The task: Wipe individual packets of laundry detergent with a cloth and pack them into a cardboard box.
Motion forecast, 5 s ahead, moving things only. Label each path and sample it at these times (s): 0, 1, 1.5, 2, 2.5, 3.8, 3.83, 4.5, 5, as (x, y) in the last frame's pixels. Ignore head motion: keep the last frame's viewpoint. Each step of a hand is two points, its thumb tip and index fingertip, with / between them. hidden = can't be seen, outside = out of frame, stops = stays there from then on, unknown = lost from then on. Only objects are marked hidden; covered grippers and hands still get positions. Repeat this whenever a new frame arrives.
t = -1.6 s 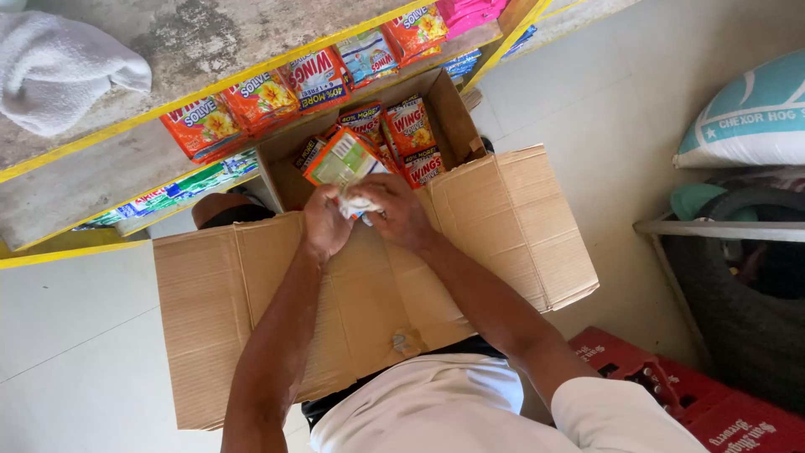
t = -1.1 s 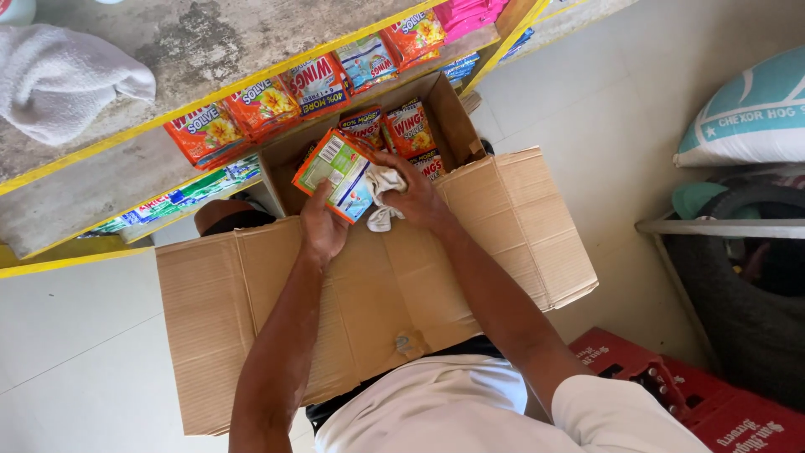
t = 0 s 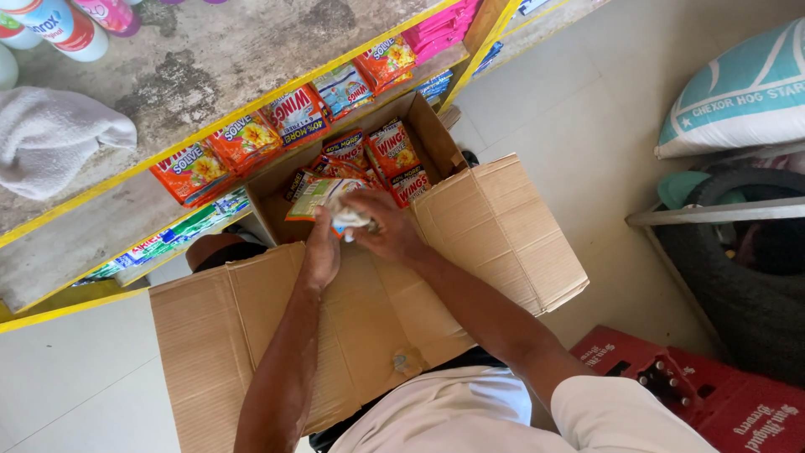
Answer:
folded strip of orange, green and blue detergent packets: (320, 199) (330, 205) (321, 198) (323, 195) (335, 196) (342, 198) (340, 200) (334, 203) (340, 207)
small crumpled white cloth: (351, 216) (366, 194) (362, 198) (371, 198) (348, 212) (349, 224) (352, 219) (355, 203) (355, 211)
left hand: (313, 204)/(348, 196) (320, 205)/(350, 192) (330, 211)/(344, 194) (335, 210)/(337, 206) (327, 206)/(339, 204) (323, 210)/(346, 196) (323, 209)/(347, 196) (326, 210)/(350, 201) (330, 210)/(351, 202)
right hand: (348, 228)/(346, 200) (373, 200)/(365, 176) (371, 202)/(360, 177) (365, 196)/(375, 167) (350, 226)/(346, 194) (353, 224)/(340, 204) (358, 218)/(345, 197) (363, 211)/(351, 187) (361, 215)/(350, 190)

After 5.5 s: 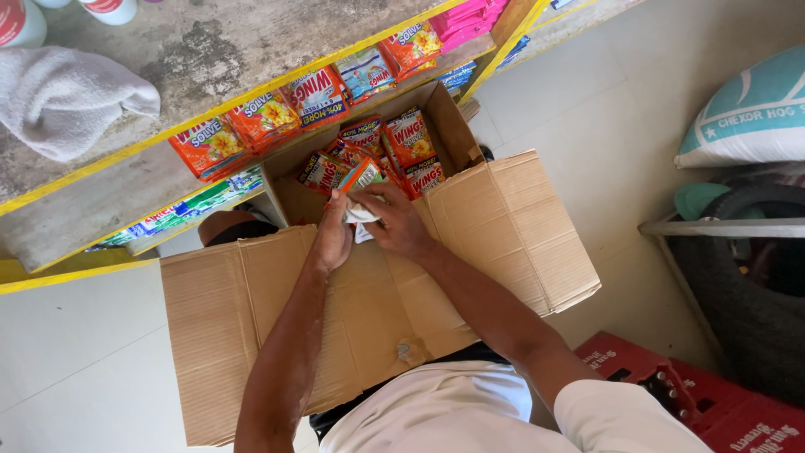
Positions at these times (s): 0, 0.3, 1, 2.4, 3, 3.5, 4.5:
folded strip of orange, green and blue detergent packets: (360, 180) (352, 192) (345, 180) (338, 174) (347, 180) (351, 183) (337, 172)
small crumpled white cloth: (360, 214) (377, 183) (384, 193) (378, 183) (374, 188) (377, 187) (362, 202)
left hand: (336, 192)/(355, 208) (345, 191)/(372, 190) (357, 201)/(348, 181) (352, 198)/(364, 177) (343, 194)/(370, 181) (354, 201)/(369, 186) (338, 187)/(347, 179)
right hand: (361, 215)/(351, 196) (381, 194)/(377, 165) (380, 200)/(381, 161) (372, 194)/(379, 166) (379, 192)/(374, 170) (380, 188)/(376, 166) (367, 202)/(361, 182)

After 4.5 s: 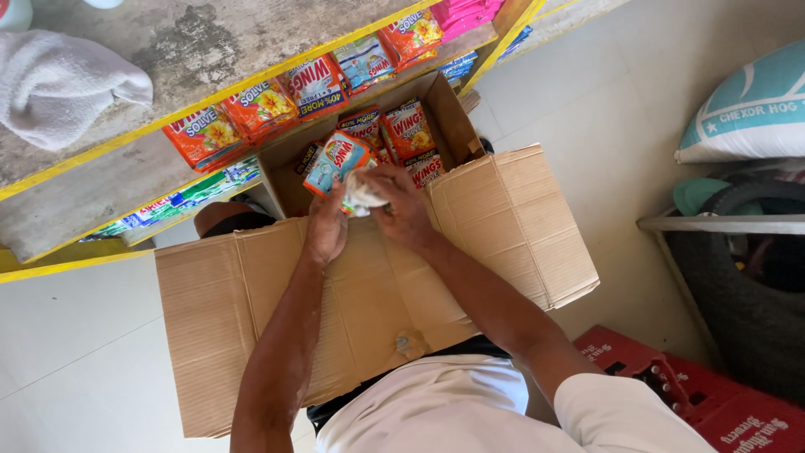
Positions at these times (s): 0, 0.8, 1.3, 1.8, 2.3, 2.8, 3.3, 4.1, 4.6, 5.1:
folded strip of orange, green and blue detergent packets: (337, 164) (347, 175) (350, 171) (347, 183) (341, 181) (340, 178) (345, 177) (353, 177) (338, 176) (344, 166)
small crumpled white cloth: (362, 195) (366, 188) (355, 202) (376, 186) (372, 184) (363, 177) (364, 185) (399, 160) (401, 162) (356, 199)
left hand: (338, 180)/(347, 171) (327, 179)/(347, 179) (327, 183)/(351, 183) (332, 177)/(354, 177) (329, 175)/(352, 174) (327, 180)/(351, 172) (321, 181)/(353, 170) (356, 188)/(356, 181) (328, 176)/(332, 173) (317, 180)/(353, 176)
right hand: (367, 195)/(361, 174) (371, 190)/(363, 166) (362, 204)/(348, 184) (387, 182)/(383, 155) (387, 174)/(389, 144) (367, 189)/(371, 154) (364, 192)/(366, 164) (390, 165)/(397, 151) (408, 161)/(401, 144) (359, 209)/(351, 187)

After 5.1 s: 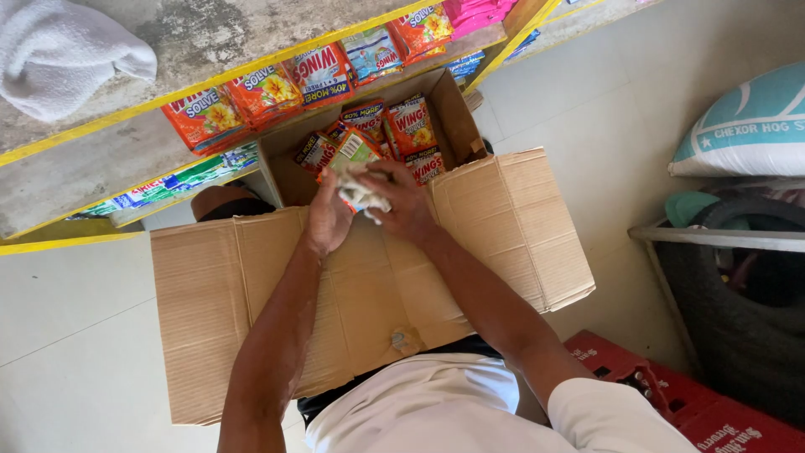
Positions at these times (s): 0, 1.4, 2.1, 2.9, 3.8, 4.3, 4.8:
small crumpled white cloth: (361, 191) (399, 173) (390, 177) (388, 178) (376, 185) stops
left hand: (322, 169)/(358, 168) (346, 173)/(343, 157) (363, 184)/(354, 163) (370, 186)/(365, 171) (319, 163)/(364, 160) stops
right hand: (364, 201)/(358, 178) (390, 178)/(394, 152) (382, 182)/(387, 157) (383, 185)/(389, 158) (372, 190)/(374, 163) (370, 191)/(372, 168) (371, 192)/(370, 172)

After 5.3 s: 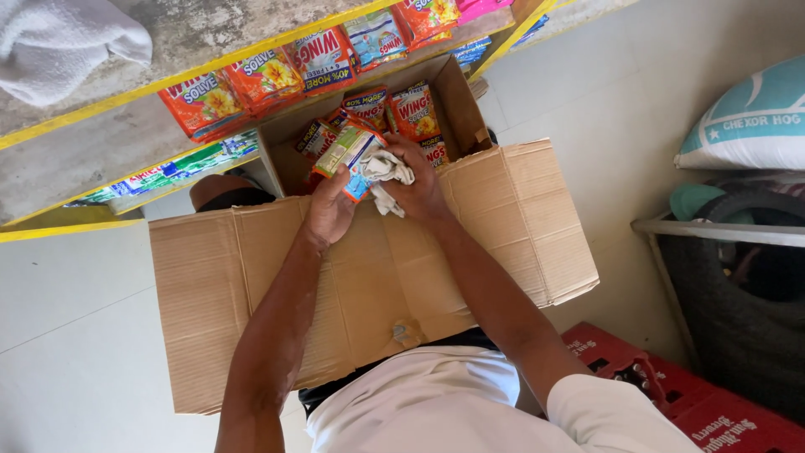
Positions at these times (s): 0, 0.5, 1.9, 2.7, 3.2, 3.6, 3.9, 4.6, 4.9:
folded strip of orange, green and blue detergent packets: (346, 155) (357, 170) (353, 159) (343, 151) (361, 149) (366, 170) (364, 155) (364, 163) (372, 165)
small crumpled white cloth: (385, 175) (400, 172) (390, 164) (387, 177) (373, 182) (399, 157) (366, 193) (383, 180) (407, 150)
left hand: (348, 162)/(363, 157) (384, 170)/(387, 188) (310, 159)/(354, 148) (341, 160)/(338, 148) (326, 157)/(367, 152) (329, 158)/(374, 156) (322, 157)/(374, 164) (329, 158)/(375, 157) (335, 154)/(377, 154)
right hand: (379, 173)/(383, 150) (389, 178)/(396, 152) (388, 162)/(395, 146) (383, 186)/(387, 158) (374, 185)/(373, 160) (396, 158)/(404, 138) (363, 195)/(363, 175) (376, 181)/(379, 158) (399, 157)/(409, 135)

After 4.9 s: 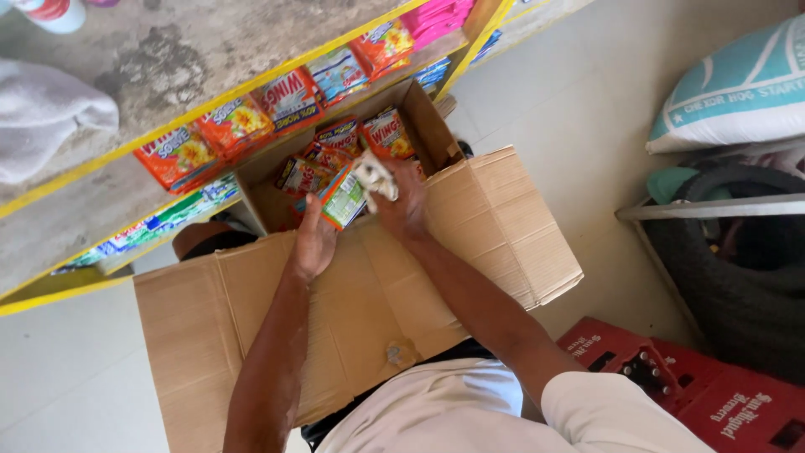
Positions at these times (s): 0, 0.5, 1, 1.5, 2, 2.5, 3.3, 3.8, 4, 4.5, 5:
folded strip of orange, green and blue detergent packets: (345, 196) (338, 191) (334, 195) (333, 197) (330, 193) (327, 195) (321, 186) (328, 194) (330, 195) (324, 193) (327, 185)
small crumpled white cloth: (376, 177) (347, 209) (348, 211) (378, 187) (360, 218) (362, 200) (342, 200) (352, 203) (354, 203) (356, 204) (339, 208)
left hand: (307, 191)/(350, 184) (293, 192)/(346, 184) (295, 197)/(336, 181) (293, 195)/(336, 182) (346, 205)/(349, 221) (334, 201)/(338, 208) (277, 195)/(329, 180) (293, 194)/(330, 181) (297, 192)/(331, 179) (289, 193)/(328, 175) (285, 198)/(330, 183)
right hand: (370, 185)/(375, 164) (346, 221)/(347, 197) (347, 221)/(347, 202) (388, 180)/(382, 156) (365, 204)/(358, 186) (372, 191)/(370, 174) (347, 219)/(336, 213) (354, 199)/(354, 187) (356, 194)/(364, 178) (358, 197)/(364, 192) (349, 205)/(335, 198)

